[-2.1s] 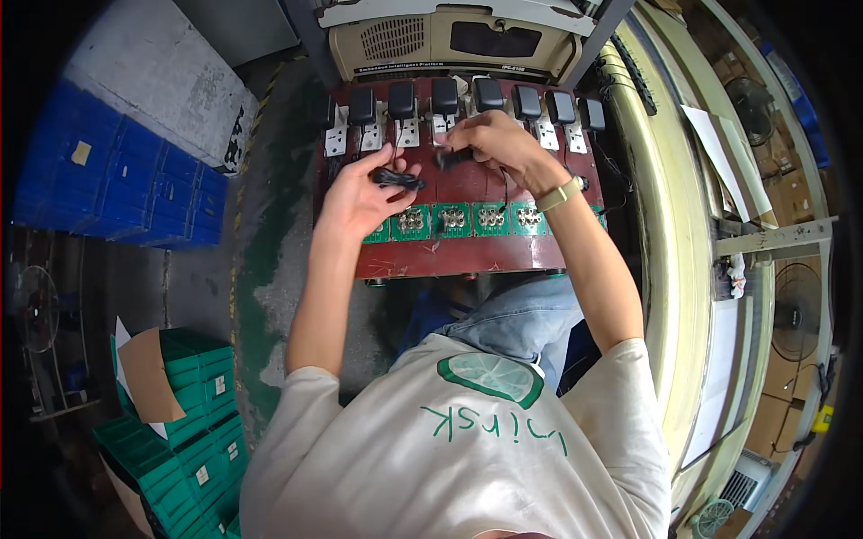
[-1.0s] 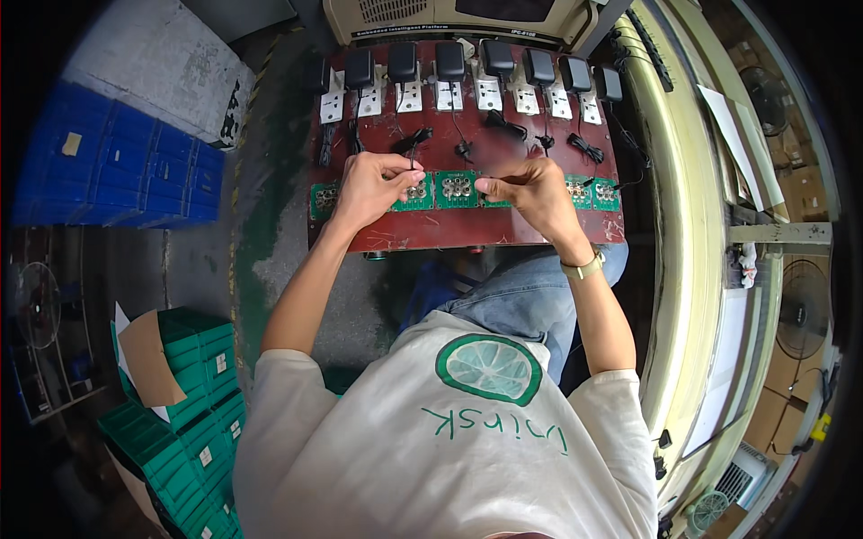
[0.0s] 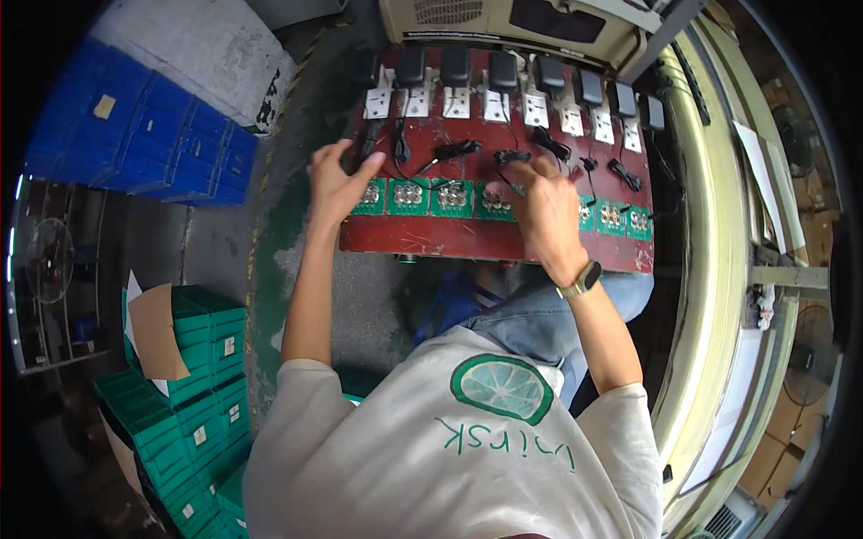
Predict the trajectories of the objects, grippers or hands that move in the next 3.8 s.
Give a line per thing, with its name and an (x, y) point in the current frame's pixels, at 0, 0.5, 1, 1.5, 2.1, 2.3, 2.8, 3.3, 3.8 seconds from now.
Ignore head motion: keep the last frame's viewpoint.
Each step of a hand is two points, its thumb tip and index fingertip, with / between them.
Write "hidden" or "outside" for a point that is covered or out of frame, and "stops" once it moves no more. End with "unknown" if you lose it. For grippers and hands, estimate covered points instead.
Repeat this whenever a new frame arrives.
left hand: (367, 159)/(347, 147) (337, 130)/(357, 125) (349, 208)/(358, 197) (356, 183)/(357, 175) (361, 182)/(360, 173) (363, 183)/(361, 176) (365, 191)/(360, 180) (392, 262)/(383, 274) (541, 208)/(544, 198)
right hand: (506, 188)/(510, 180) (437, 164)/(434, 161) (444, 170)/(441, 166) (435, 182)/(421, 174) (434, 191)/(426, 175) (450, 218)/(445, 197) (472, 323)/(469, 310) (548, 340)/(547, 334) (574, 213)/(576, 211)

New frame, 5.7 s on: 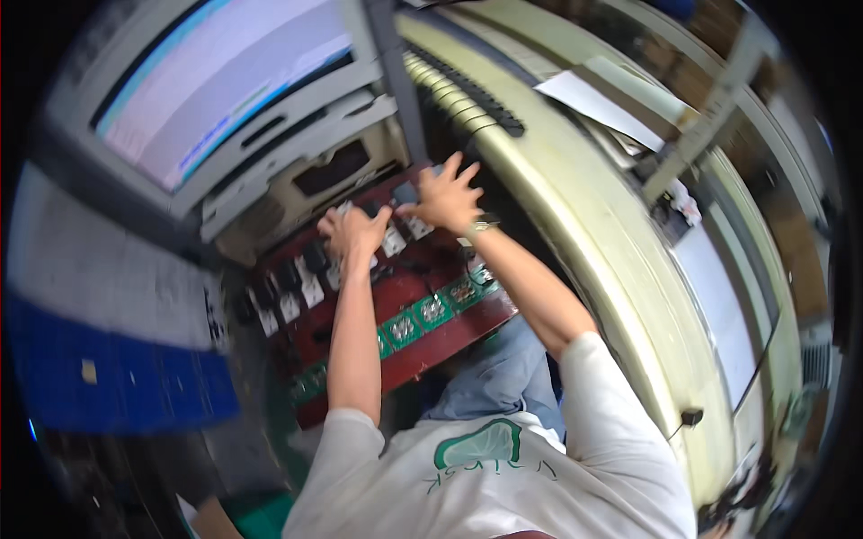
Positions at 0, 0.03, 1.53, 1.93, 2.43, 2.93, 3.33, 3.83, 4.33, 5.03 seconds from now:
bunch of black power adapters: (398, 199) (398, 195) (547, 141) (516, 114) hidden hidden hidden hidden hidden hidden
black power adapter with cable: hidden hidden hidden (545, 169) (620, 275) (643, 289) (615, 323) (423, 452) (372, 344) (330, 237)
black power adapter with cable: hidden hidden hidden (550, 181) (622, 290) (642, 306) (604, 342) (445, 475) (402, 330) (355, 236)
black power adapter with cable: hidden hidden hidden (560, 194) (636, 310) (664, 338) (664, 393) (534, 480) (445, 206) (402, 201)
black power adapter with cable: hidden hidden hidden (555, 205) (630, 318) (666, 338) (662, 384) (560, 445) (478, 193) (412, 174)
left hand: (388, 208)/(355, 218) (386, 207)/(355, 217) (568, 139)/(566, 135) (550, 166)/(535, 162) (635, 287)/(621, 248) (645, 308)/(641, 292) (608, 339)/(624, 313) (430, 485)/(452, 459) (401, 336)/(390, 318) (362, 226)/(348, 225)
right hand: (410, 205)/(440, 182) (401, 208)/(434, 184) (676, 421)/(687, 413) (646, 360)/(654, 359) (684, 454)/(680, 462) (659, 337)/(671, 347) (639, 399)/(664, 375) (555, 480)/(538, 458) (458, 219)/(465, 196) (415, 185)/(427, 165)

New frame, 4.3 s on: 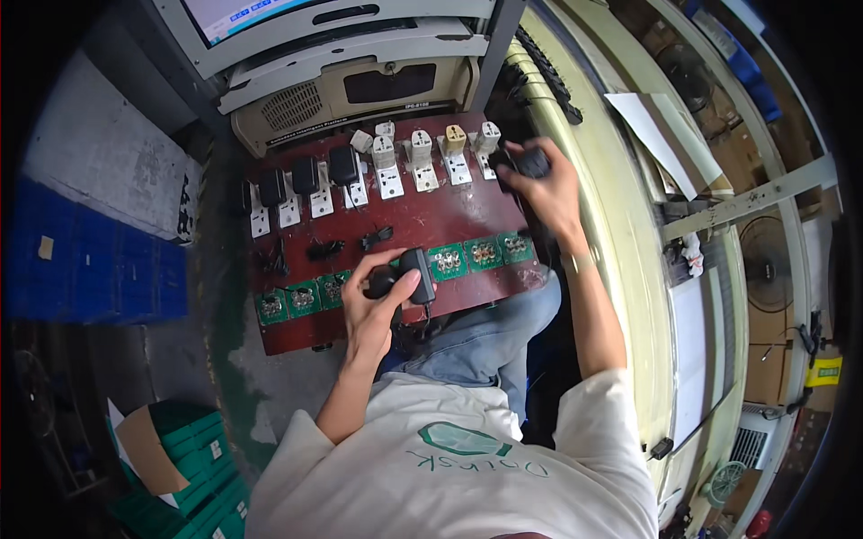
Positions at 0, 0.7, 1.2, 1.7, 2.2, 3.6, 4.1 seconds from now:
black power adapter with cable: (380, 282) (364, 151) (398, 128) (354, 138) (365, 145) (362, 145) (382, 147)
black power adapter with cable: (417, 275) (392, 159) (424, 144) stops
black power adapter with cable: (503, 163) (450, 141) (455, 140) stops
black power adapter with cable: (531, 163) (466, 118) (552, 175) (496, 129) (488, 128) (499, 126) (498, 137)
left hand: (418, 281)/(407, 258) (404, 151)/(385, 145) (416, 135)/(394, 127) (374, 139)/(352, 122) (360, 161)/(371, 125) (360, 162)/(350, 132) (401, 159)/(382, 117)
right hand: (505, 181)/(520, 161) (465, 131)/(484, 116) (528, 181)/(540, 161) (496, 145)/(496, 112) (495, 146)/(490, 116) (485, 145)/(488, 124) (507, 160)/(514, 148)

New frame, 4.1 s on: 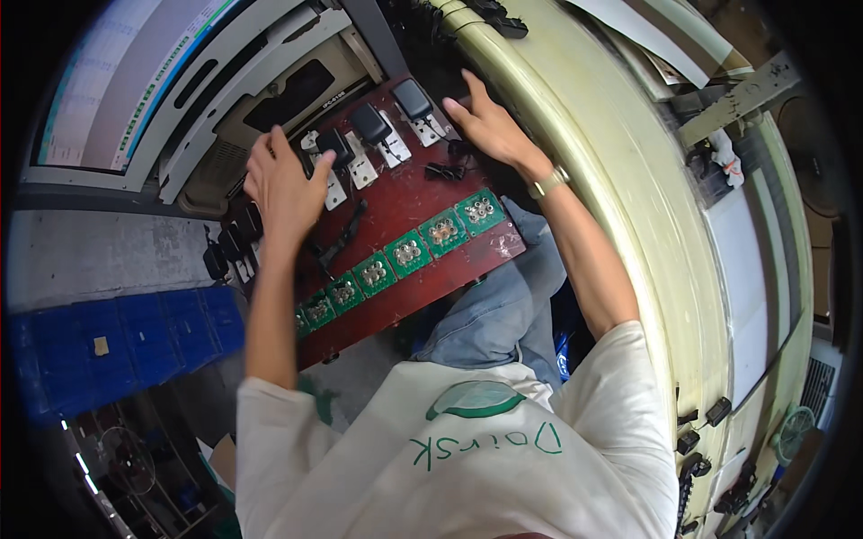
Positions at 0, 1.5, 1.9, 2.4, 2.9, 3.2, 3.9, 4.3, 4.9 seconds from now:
left hand: (324, 166)/(287, 138) (428, 223)/(433, 216) (439, 214)/(441, 209) (315, 275)/(301, 259) (314, 284)/(311, 263) (336, 288)/(336, 264) (368, 265)/(365, 257) (374, 252)/(365, 245) (373, 259)/(368, 254)
right hand: (447, 112)/(459, 91) (493, 191)/(494, 185) (493, 193)/(489, 183) (402, 237)/(384, 220) (377, 233)/(373, 212) (430, 242)/(405, 243) (427, 236)/(414, 222) (425, 233)/(414, 226) (449, 257)/(438, 239)

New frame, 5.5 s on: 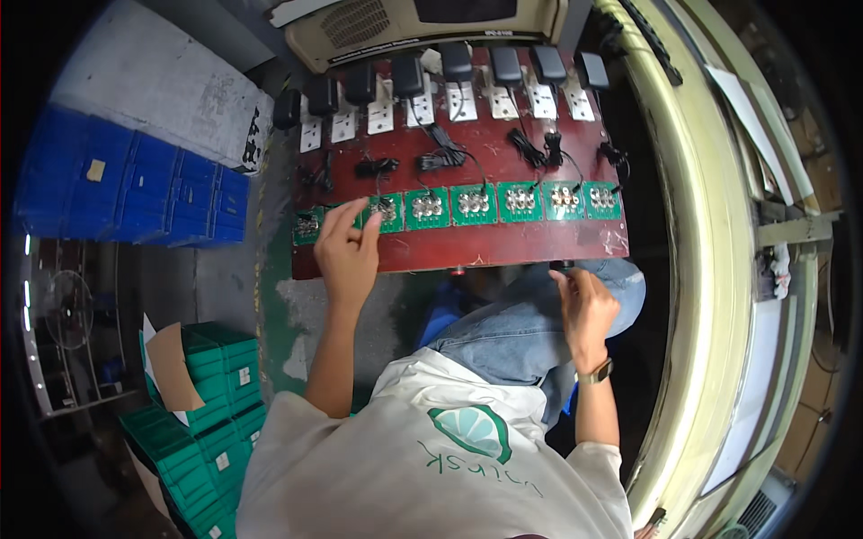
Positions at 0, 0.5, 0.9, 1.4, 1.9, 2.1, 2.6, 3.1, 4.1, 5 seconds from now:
black power adapter with cable: (286, 109) (286, 109) (286, 109) (286, 109) (286, 109) (286, 109) (303, 109) (324, 90) (707, 424) hidden
black power adapter with cable: (322, 94) (322, 94) (322, 94) (322, 94) (322, 94) (322, 94) (328, 100) (359, 81) (699, 442) hidden
black power adapter with cable: (360, 84) (360, 84) (360, 84) (360, 84) (360, 84) (360, 84) (373, 90) (518, 210) (690, 459) hidden
black power adapter with cable: (407, 75) (407, 75) (407, 75) (407, 75) (407, 75) hidden hidden hidden (680, 471) hidden
left hand: (376, 220)/(369, 203) (393, 195)/(389, 190) (317, 200)/(309, 200) (322, 222)/(322, 211) (283, 191)/(272, 188) (269, 131)/(237, 102) (322, 133)/(337, 77) (311, 117)/(321, 72) (697, 428)/(726, 417) (669, 98)/(657, 78)
right hand: (555, 274)/(566, 273) (441, 200)/(450, 203) (393, 164)/(414, 159) (353, 211)/(358, 203) (299, 166)/(316, 157) (359, 127)/(348, 86) (393, 110)/(360, 88) (348, 89)/(322, 71) (662, 484)/(699, 455) (696, 342)/(709, 342)

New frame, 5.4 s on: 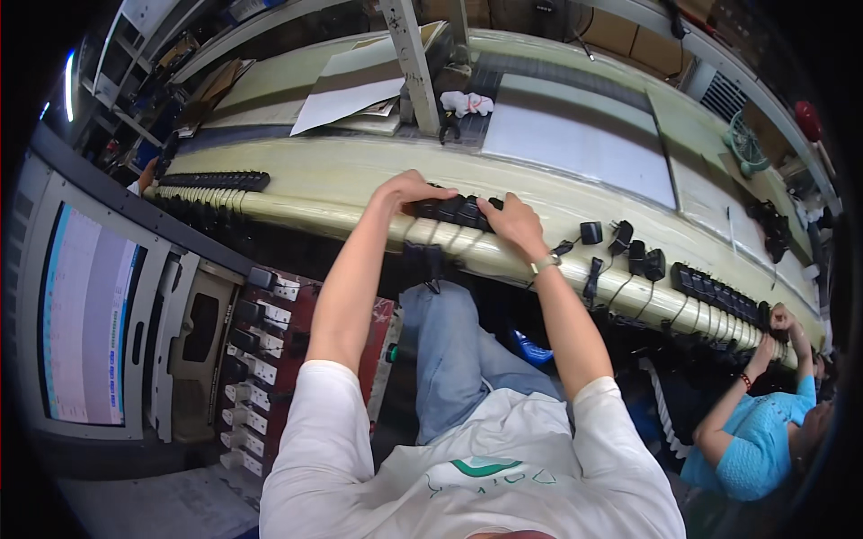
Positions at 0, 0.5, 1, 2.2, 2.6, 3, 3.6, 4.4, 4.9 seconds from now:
black power adapter with cable: (426, 206) (425, 264) (446, 530) (210, 440) (217, 469) (227, 498) (228, 464) (232, 457) (229, 436)
black power adapter with cable: (448, 209) (459, 271) (472, 515) (229, 450) stops
black power adapter with cable: (469, 213) (533, 257) (521, 459) (469, 444) (312, 429) (232, 394) (236, 409) (239, 407) hidden
black power adapter with cable: (491, 214) (529, 238) (509, 437) (462, 432) (311, 423) (213, 387) (222, 381) (233, 373) hidden
left hand: (448, 195)/(422, 199) (465, 291)/(445, 255) (476, 532)/(456, 514) (225, 441)/(216, 441) (229, 436)/(221, 438) (227, 495)/(220, 486) (240, 477)/(210, 457) (243, 468)/(222, 459) (245, 460)/(216, 450)
right hand: (481, 201)/(505, 211) (531, 262)/(517, 214) (532, 458)/(497, 466) (465, 454)/(434, 445) (302, 445)/(288, 429) (222, 406)/(220, 391) (233, 416)/(217, 395) (237, 381)/(230, 372) (240, 384)/(224, 372)

